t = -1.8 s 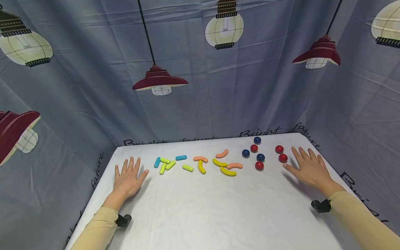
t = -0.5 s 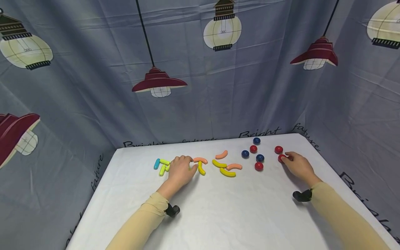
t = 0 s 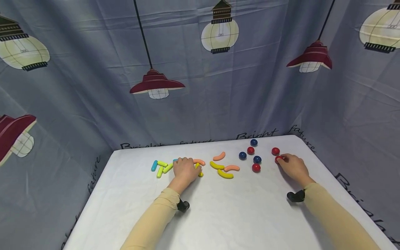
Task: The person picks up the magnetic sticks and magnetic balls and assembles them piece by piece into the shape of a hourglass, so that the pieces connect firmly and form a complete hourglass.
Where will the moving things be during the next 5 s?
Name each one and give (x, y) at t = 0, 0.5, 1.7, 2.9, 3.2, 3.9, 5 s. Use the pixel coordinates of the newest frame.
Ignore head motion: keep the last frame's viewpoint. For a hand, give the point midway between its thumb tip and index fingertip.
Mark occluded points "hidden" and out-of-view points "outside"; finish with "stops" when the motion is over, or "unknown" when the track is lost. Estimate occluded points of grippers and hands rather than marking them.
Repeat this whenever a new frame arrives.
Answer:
yellow curved magnetic stick: (199, 171) (202, 172) (205, 192) (201, 200) stops
red magnetic ball: (279, 160) (283, 164) (222, 189) (209, 191) stops
yellow curved magnetic stick: (225, 175) (225, 175) (225, 175) (225, 175) (224, 175) (230, 190) (233, 189)
left hand: (199, 168) (204, 175) (209, 194) (208, 197) stops
right hand: (285, 159) (289, 165) (225, 192) (219, 187) (230, 176) (230, 189) (236, 192)

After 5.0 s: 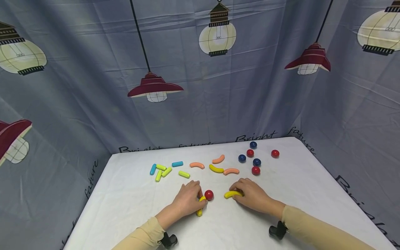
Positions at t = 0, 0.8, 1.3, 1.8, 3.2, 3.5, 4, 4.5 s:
yellow curved magnetic stick: (201, 205) (200, 205) (200, 205) (201, 208) (202, 226) stops
red magnetic ball: (209, 195) (209, 195) (209, 195) (208, 196) (199, 209) stops
yellow curved magnetic stick: (233, 193) (222, 191) (221, 191) (220, 192) (205, 196) stops
right hand: (236, 196) (225, 193) (223, 194) (231, 197) (215, 197) (216, 197) (238, 193) (262, 173)

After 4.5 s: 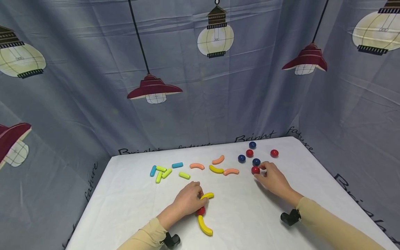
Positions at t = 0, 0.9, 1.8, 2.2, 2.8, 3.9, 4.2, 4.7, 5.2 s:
yellow curved magnetic stick: (203, 227) (203, 227) (202, 227) (202, 227) (209, 231) stops
red magnetic ball: (256, 170) (251, 177) (219, 194) (218, 194) (214, 194) stops
pink curved magnetic stick: (231, 171) (231, 171) (231, 171) (231, 171) (231, 171) (230, 171) (230, 171) (233, 178) (228, 189)
right hand: (261, 173) (253, 177) (221, 196) (220, 197) (217, 196) (233, 171) (234, 174) (235, 181) (230, 191)

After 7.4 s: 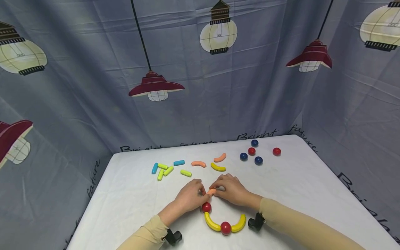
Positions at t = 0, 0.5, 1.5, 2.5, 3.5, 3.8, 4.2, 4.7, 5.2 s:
yellow curved magnetic stick: (241, 225) (241, 225) (241, 225) (241, 225) (241, 225) (241, 224) (240, 221) (239, 221) (233, 196)
red magnetic ball: (226, 228) (226, 228) (226, 228) (226, 228) (226, 228) (228, 229) (229, 228) (228, 228) (236, 210)
yellow curved magnetic stick: (211, 223) (211, 223) (211, 223) (211, 223) (211, 223) (212, 228) (213, 229) (213, 229) (226, 220)
red magnetic ball: (207, 208) (206, 208) (206, 208) (206, 208) (206, 208) (205, 213) (204, 215) (204, 215) (212, 214)
pink curved magnetic stick: (211, 192) (210, 192) (211, 192) (210, 192) (210, 192) (207, 195) (204, 199) stops
dark blue magnetic ball: (259, 160) (259, 160) (258, 161) (239, 176) (220, 189) (216, 191) (213, 192) stops
right hand: (216, 193) (228, 179) (263, 157) (242, 177) (222, 191) (219, 193) (227, 194) (245, 217) (236, 197)

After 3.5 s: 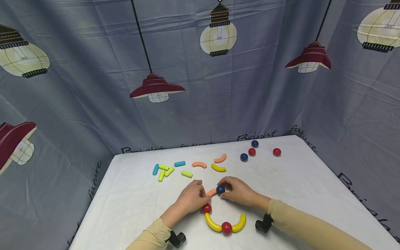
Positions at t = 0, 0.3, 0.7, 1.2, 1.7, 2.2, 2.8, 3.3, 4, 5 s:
yellow curved magnetic stick: (241, 225) (241, 224) (241, 221) (239, 221) (233, 196) (226, 192) (228, 191) (237, 206) stops
red magnetic ball: (226, 228) (229, 229) (229, 229) (229, 228) (237, 210) (234, 204) (234, 205) (227, 214) stops
yellow curved magnetic stick: (211, 224) (213, 229) (214, 230) (214, 230) (227, 221) (227, 216) (223, 215) (214, 209) (212, 206) (212, 206)
red magnetic ball: (207, 208) (206, 213) (205, 215) (205, 215) (212, 215) (212, 214) (209, 209) (211, 194) stops
pink curved magnetic stick: (211, 193) (208, 196) (205, 200) (205, 200) (206, 202) (207, 201) (209, 194) (221, 187) stops
dark blue magnetic ball: (221, 190) (217, 192) (213, 192) (213, 193) (212, 190) (212, 190) (217, 187) (233, 191) stops
left hand: (210, 200) (212, 199) (209, 200) (209, 200) (210, 200) (212, 198) (213, 193) (212, 195) (200, 181) (191, 177)
right hand: (223, 192) (219, 193) (227, 195) (246, 218) (237, 198) (229, 194) (229, 189) (238, 193) stops

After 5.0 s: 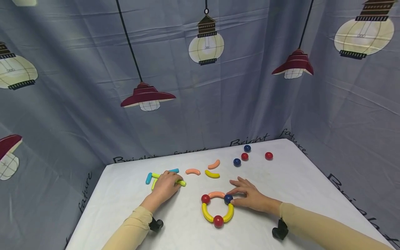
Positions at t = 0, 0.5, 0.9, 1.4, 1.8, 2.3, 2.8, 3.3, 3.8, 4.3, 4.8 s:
yellow curved magnetic stick: (230, 214) (230, 214) (230, 214) (230, 214) (230, 214) (230, 214) (230, 209) (222, 209) (210, 209) (205, 208) (206, 208)
red magnetic ball: (218, 221) (218, 221) (218, 221) (218, 221) (218, 221) (218, 221) (218, 214) (209, 205) (202, 197) (206, 194) (208, 194)
yellow curved magnetic stick: (206, 214) (206, 214) (206, 214) (206, 214) (206, 214) (206, 214) (207, 206) (205, 193) (209, 187) (218, 190) (219, 190)
red magnetic ball: (206, 199) (206, 199) (206, 199) (206, 199) (206, 199) (206, 199) (208, 193) (213, 185) (220, 186) (228, 199) (229, 198)
pink curved magnetic stick: (217, 194) (217, 194) (217, 194) (217, 194) (217, 194) (217, 194) (220, 189) (224, 188) (227, 194) (226, 212) (228, 212)
dark blue magnetic ball: (228, 199) (228, 199) (228, 199) (228, 199) (228, 199) (228, 199) (231, 195) (231, 198) (224, 208) (214, 217) (216, 217)
lime green short magnetic stick: (181, 183) (193, 182) (202, 188) (204, 190) (204, 191) (204, 193) (207, 185) (213, 178) (221, 179) (230, 193) (231, 192)
left hand: (185, 184) (198, 185) (206, 189) (208, 192) (209, 194) (208, 202) (209, 205) (209, 202) (205, 198) (207, 195) unknown

